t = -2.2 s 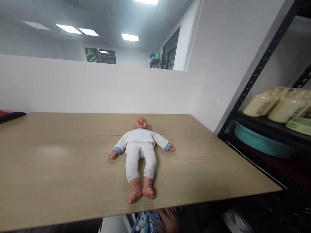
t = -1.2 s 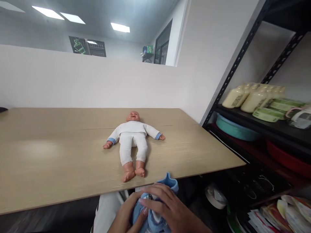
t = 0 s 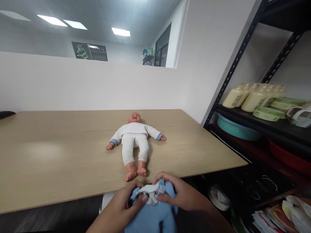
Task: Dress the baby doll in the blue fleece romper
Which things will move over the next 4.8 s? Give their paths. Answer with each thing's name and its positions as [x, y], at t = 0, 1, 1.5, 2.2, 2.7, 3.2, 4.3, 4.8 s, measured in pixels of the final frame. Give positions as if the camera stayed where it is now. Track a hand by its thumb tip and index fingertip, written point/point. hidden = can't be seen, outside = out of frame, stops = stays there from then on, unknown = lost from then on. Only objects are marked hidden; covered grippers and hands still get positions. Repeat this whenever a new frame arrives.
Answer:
blue fleece romper: [152, 208] [144, 213] [142, 207] [141, 205] [136, 195] [134, 176] [135, 172] [138, 156]
left hand: [146, 197]/[145, 191] [129, 195]/[136, 185] [127, 220]/[139, 203] [138, 216]/[142, 210] [129, 208]/[134, 190] [126, 175]/[126, 171] [124, 166]/[124, 155] [127, 152]/[126, 145]
right hand: [157, 201]/[154, 187] [150, 227]/[144, 208] [144, 185]/[140, 176] [142, 191]/[136, 181] [138, 198]/[130, 178] [130, 179]/[128, 171] [136, 171]/[135, 163] unknown

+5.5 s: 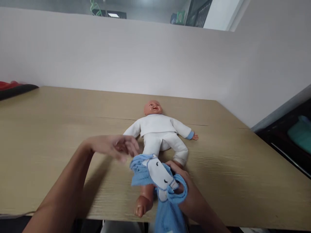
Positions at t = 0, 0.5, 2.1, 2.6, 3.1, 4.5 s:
blue fleece romper: [159, 181] [164, 193] [181, 201] [188, 203] [189, 206] [179, 197]
left hand: [128, 165]/[139, 152] [170, 205]/[190, 171] [185, 210]/[183, 195] unknown
right hand: [162, 187]/[163, 182] [171, 184]/[163, 172] [188, 194]/[179, 179] [193, 210]/[183, 190] unknown

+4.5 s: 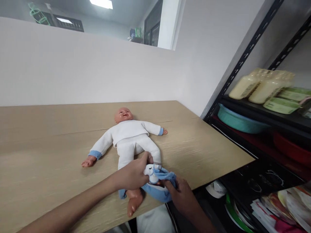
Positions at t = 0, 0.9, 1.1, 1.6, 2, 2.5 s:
blue fleece romper: [156, 182] [148, 164] [146, 165] [144, 162] [135, 154] [134, 152]
left hand: [151, 176]/[152, 166] [150, 169]/[147, 165] [143, 170]/[141, 159] unknown
right hand: [163, 179]/[158, 183] [161, 162]/[155, 161] [160, 148]/[159, 157] [149, 142]/[146, 138] [141, 132]/[142, 134] [148, 141]/[144, 136]

